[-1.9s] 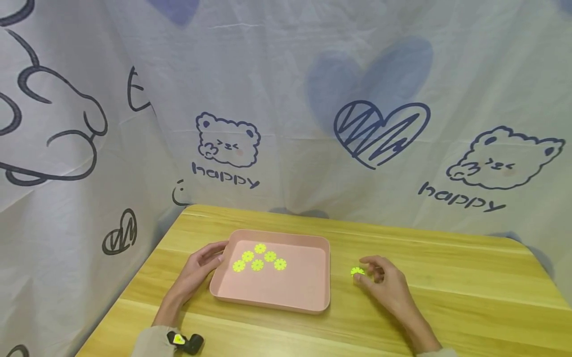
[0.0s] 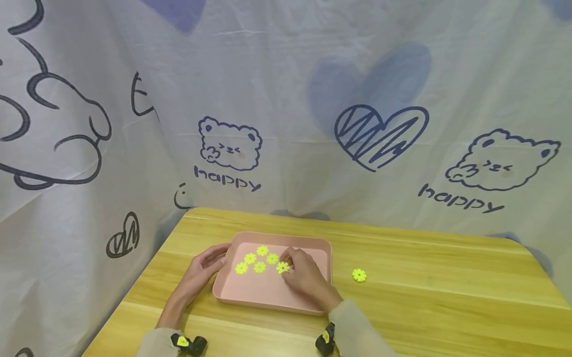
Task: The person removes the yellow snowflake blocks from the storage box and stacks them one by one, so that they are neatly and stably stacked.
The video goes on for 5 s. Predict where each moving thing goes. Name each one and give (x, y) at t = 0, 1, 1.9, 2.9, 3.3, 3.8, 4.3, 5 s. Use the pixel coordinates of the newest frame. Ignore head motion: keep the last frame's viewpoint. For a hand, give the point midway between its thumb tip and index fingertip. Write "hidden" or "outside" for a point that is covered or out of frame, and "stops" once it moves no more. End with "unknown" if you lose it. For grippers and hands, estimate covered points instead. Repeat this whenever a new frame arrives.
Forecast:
yellow snowflake block: (282, 267) (304, 263) (342, 266) (364, 268) (363, 271) stops
right hand: (282, 264) (302, 257) (338, 262) (358, 264) (358, 266) (355, 268) stops

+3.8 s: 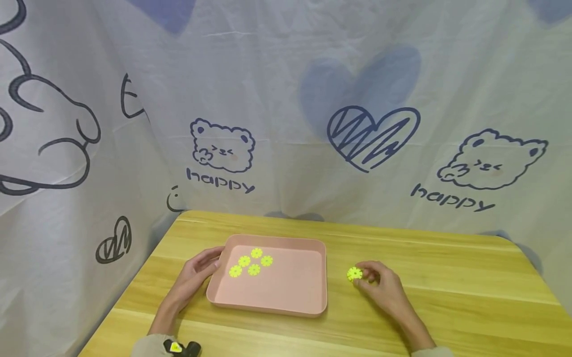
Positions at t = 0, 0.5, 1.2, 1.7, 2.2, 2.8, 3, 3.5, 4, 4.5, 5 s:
yellow snowflake block: (266, 261) (266, 261) (266, 261) (266, 261) (266, 261) (266, 261) (266, 261) (267, 261) (267, 262) (276, 256) (288, 256)
right hand: (350, 269) (349, 270) (348, 271) (350, 265) (320, 259) (282, 252) (274, 250) (265, 252) (264, 258) (273, 250) (286, 248)

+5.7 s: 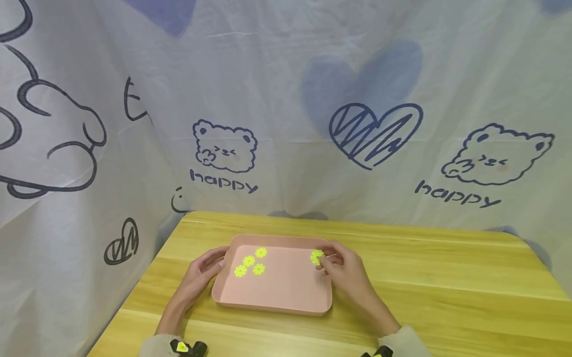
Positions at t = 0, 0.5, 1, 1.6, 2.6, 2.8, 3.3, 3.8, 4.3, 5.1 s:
yellow snowflake block: (317, 257) (340, 263) (362, 260) (365, 266) (359, 271) stops
right hand: (314, 249) (337, 256) (356, 255) (358, 259) (353, 267) (353, 268) (353, 268) (353, 269) (353, 269) (354, 262)

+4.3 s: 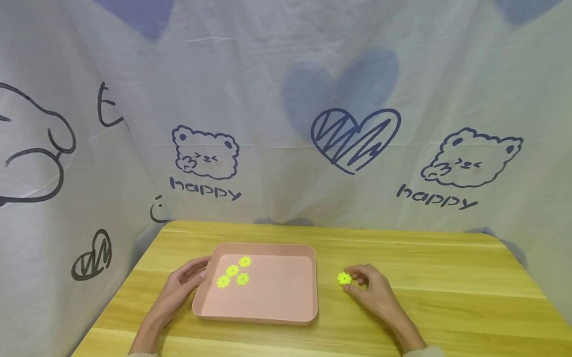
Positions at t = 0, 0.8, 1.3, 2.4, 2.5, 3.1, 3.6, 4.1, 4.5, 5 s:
yellow snowflake block: (242, 279) (242, 279) (242, 279) (242, 279) (242, 279) (243, 281) (246, 284) (267, 278) (305, 278) (342, 264)
right hand: (339, 274) (339, 267) (336, 254) (243, 268) (241, 271) (242, 277) (246, 280) (264, 271) (301, 270) (336, 258)

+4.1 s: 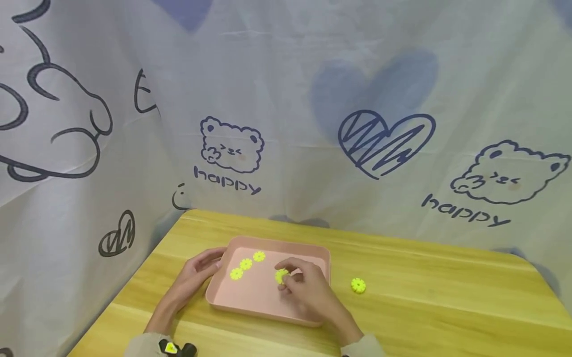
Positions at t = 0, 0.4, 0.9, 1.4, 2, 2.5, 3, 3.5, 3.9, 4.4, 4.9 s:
yellow snowflake block: (282, 276) (320, 280) (359, 270) (370, 269) (369, 273) (370, 275) (365, 280) (362, 281) stops
right hand: (279, 269) (316, 271) (354, 263) (362, 263) (363, 267) (363, 270) (360, 274) (356, 278) stops

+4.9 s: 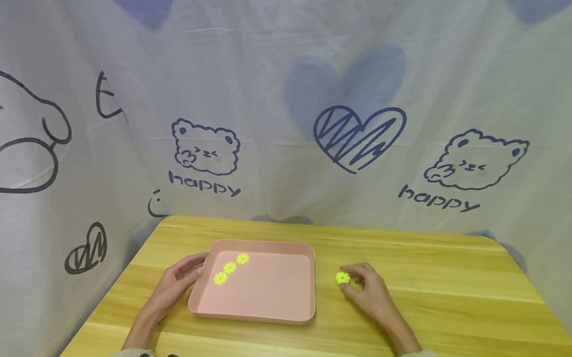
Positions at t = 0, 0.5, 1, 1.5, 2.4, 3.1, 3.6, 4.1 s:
yellow snowflake block: (243, 259) (243, 259) (243, 259) (243, 259) (243, 259) (241, 258) (250, 263) (267, 255)
right hand: (336, 272) (336, 272) (345, 262) (328, 259) (250, 251) (241, 255) (251, 257) (266, 249)

